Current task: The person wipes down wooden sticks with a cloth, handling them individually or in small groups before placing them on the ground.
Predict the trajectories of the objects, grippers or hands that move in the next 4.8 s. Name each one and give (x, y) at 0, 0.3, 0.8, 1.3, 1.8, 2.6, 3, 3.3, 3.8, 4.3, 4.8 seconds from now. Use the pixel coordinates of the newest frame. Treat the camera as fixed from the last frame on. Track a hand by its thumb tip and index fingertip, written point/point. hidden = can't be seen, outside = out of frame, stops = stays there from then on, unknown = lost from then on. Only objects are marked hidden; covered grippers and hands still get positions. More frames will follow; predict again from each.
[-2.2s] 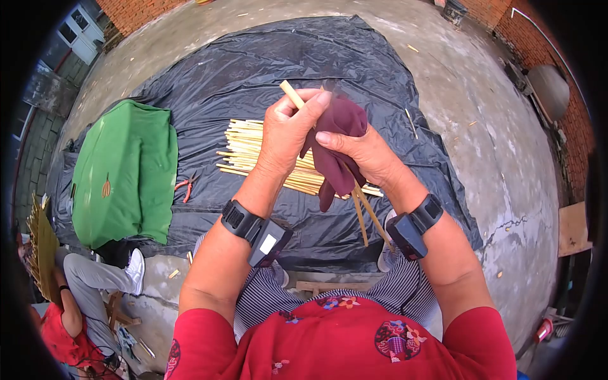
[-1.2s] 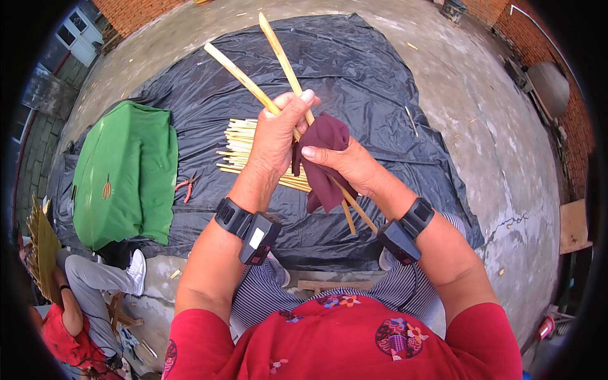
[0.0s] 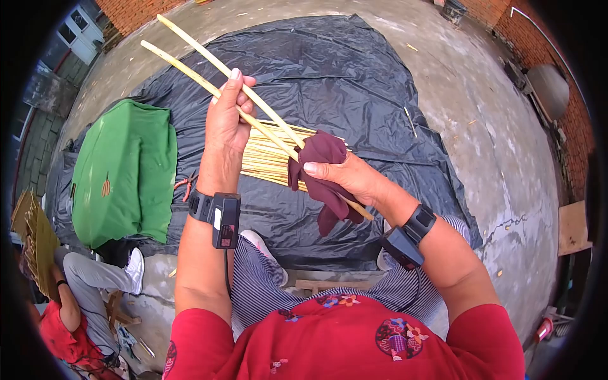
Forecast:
maroon cloth: (323, 171) (325, 172) (327, 172) (335, 174) (353, 163) (332, 181) (346, 183) (366, 166) (338, 144) (343, 134) (377, 116)
pair of pale wooden sticks: (255, 112) (274, 106) (255, 102) (218, 100) (247, 107) (275, 124) (230, 128) (218, 137) (285, 134) (341, 124) (365, 139)
left hand: (236, 72)/(250, 82) (279, 83)/(292, 96) (251, 78)/(260, 87) (210, 80)/(221, 86) (250, 90)/(261, 100) (293, 119)/(303, 128) (228, 116)/(240, 122) (202, 122)/(215, 125) (308, 143)/(315, 154) (349, 173)/(341, 162) (358, 173)/(364, 184)
right hand: (309, 164)/(302, 156) (311, 159)/(303, 155) (311, 166)/(306, 155) (321, 177)/(316, 164) (340, 169)/(339, 157) (318, 189)/(320, 175) (348, 202)/(348, 186) (369, 178)/(373, 163) (338, 139)/(326, 134) (338, 132)/(339, 117) (388, 95)/(387, 89)

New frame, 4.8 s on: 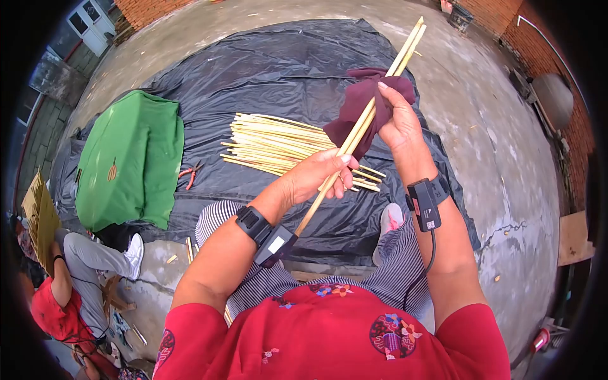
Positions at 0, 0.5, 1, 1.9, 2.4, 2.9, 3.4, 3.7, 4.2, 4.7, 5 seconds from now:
maroon cloth: (369, 104) (341, 126) (365, 111) (384, 108) (398, 111) (399, 117) (410, 132) (404, 143) (401, 145) (391, 146) (376, 143)
pair of pale wooden sticks: (359, 128) (337, 114) (356, 116) (377, 119) (365, 122) (248, 112) (216, 288) (227, 298) hidden hidden hidden
left hand: (348, 154)/(355, 166) (332, 134)/(338, 145) (342, 143)/(350, 155) (341, 166)/(336, 177) (324, 154)/(324, 139) (218, 146)/(208, 144) (215, 302)/(212, 301) (232, 324)/(230, 323) (236, 321)/(227, 314) (234, 250)/(232, 246) (248, 209)/(248, 204)
right hand: (379, 85)/(377, 80) (335, 119)/(334, 120) (365, 99)/(361, 97) (399, 90)/(399, 91) (413, 92)/(412, 92) (419, 87)/(414, 84) (438, 99)/(432, 96) (428, 111)/(423, 108) (424, 111)/(422, 110) (411, 112)/(406, 111) (392, 114)/(387, 111)

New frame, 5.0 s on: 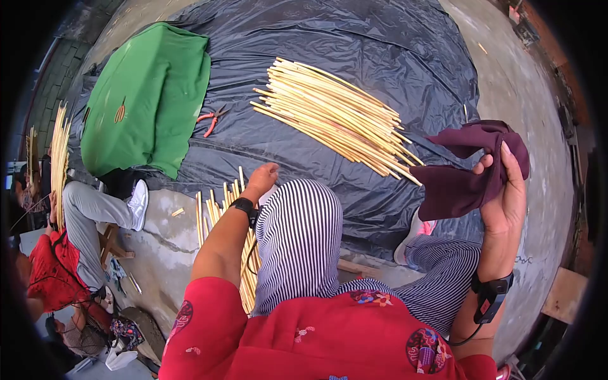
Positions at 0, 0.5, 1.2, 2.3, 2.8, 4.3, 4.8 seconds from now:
maroon cloth: (472, 169) (466, 152) (463, 150) (493, 150) (491, 141) (512, 157) (525, 182)
pair of pale wooden sticks: hidden hidden (340, 154) (363, 91) (481, 120) (478, 165) (490, 178)
left hand: (275, 175)/(276, 168) (311, 128)/(317, 123) (307, 150)/(309, 143) (296, 119)/(289, 120) (456, 165)/(450, 168) (430, 203)/(425, 203) (410, 214)/(403, 214)
right hand: (503, 147)/(497, 138) (498, 141)/(487, 131) (492, 139)/(483, 130) (500, 137)/(493, 127) (511, 155)/(469, 124) (526, 141)/(526, 138) (562, 177)/(552, 166)

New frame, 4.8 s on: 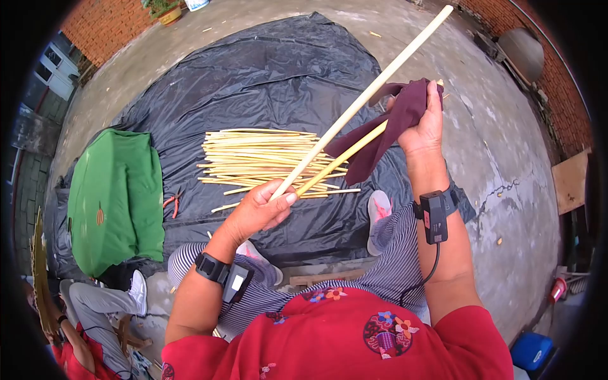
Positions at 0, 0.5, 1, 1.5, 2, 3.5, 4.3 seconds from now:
maroon cloth: (399, 116) (361, 126) (312, 152) (308, 153) (329, 132) (344, 138) (350, 146)
pair of pale wooden sticks: (344, 136) (325, 140) (305, 123) (309, 119) (322, 123) (330, 163) (320, 145)
left hand: (293, 196)/(294, 200) (295, 186)/(296, 191) (292, 163)/(295, 165) (287, 164)/(283, 155) (291, 168)/(280, 165) (281, 187)/(280, 173) (278, 168)/(267, 163)
right hand: (432, 82)/(417, 84) (372, 97)/(362, 101) (302, 140)/(298, 142) (295, 141)/(293, 135) (323, 105)/(325, 108) (317, 172)/(308, 166) (348, 133)/(343, 131)

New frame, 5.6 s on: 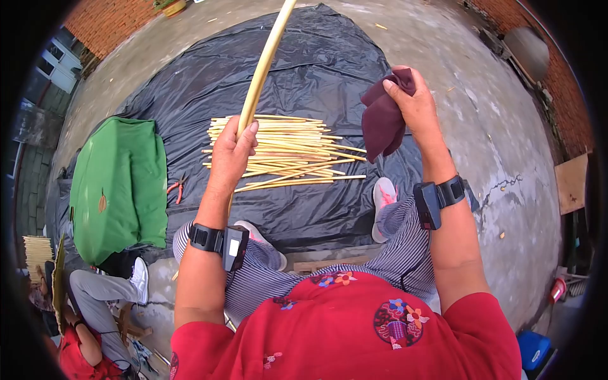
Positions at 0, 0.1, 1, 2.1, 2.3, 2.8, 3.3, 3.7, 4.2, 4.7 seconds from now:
maroon cloth: (385, 114) (369, 113) (307, 115) (359, 98) (368, 93) (354, 96) (293, 109) (301, 109) (313, 119) (296, 141)
pair of pale wooden sticks: (247, 114) (252, 102) (298, 115) (353, 126) (356, 132) (349, 130) (307, 117) (321, 111) (300, 100) (269, 119)
left hand: (256, 125)/(257, 125) (262, 115)/(266, 114) (309, 122)/(321, 129) (348, 149)/(346, 157) (353, 155)/(349, 163) (348, 150)/(346, 156) (315, 121)/(324, 134) (335, 141)/(341, 144) (284, 108)/(284, 97) (263, 101)/(269, 104)
right hand: (387, 82)/(394, 72) (380, 78)/(379, 75) (303, 114)/(296, 100) (386, 56)/(383, 54) (402, 57)/(397, 56) (384, 54)/(376, 46) (303, 113)/(304, 95) (305, 100)/(314, 83) (303, 122)/(309, 97) (285, 147)/(285, 119)

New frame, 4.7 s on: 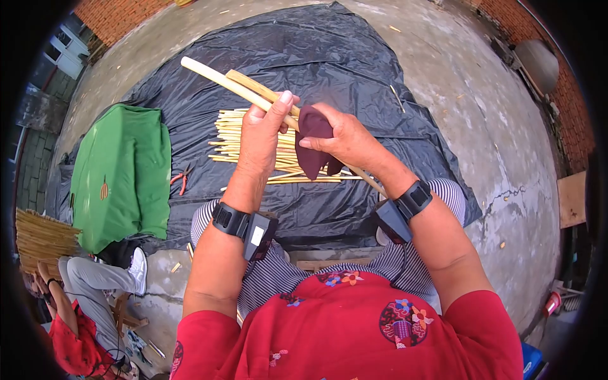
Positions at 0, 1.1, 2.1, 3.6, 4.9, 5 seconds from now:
maroon cloth: (315, 138) (335, 118) (355, 115) (386, 97) (307, 134) (308, 136)
pair of pale wooden sticks: (290, 114) (289, 111) (300, 109) (289, 99) (295, 121) (294, 122)
left hand: (286, 94)/(291, 98) (231, 92)/(244, 96) (230, 94)/(242, 97) (214, 97)/(225, 98) (272, 96)/(281, 100) (273, 96)/(282, 99)
right hand: (304, 144)/(305, 115) (342, 126)/(334, 108) (356, 121)/(346, 102) (379, 103)/(374, 81) (310, 144)/(303, 122) (308, 145)/(302, 122)

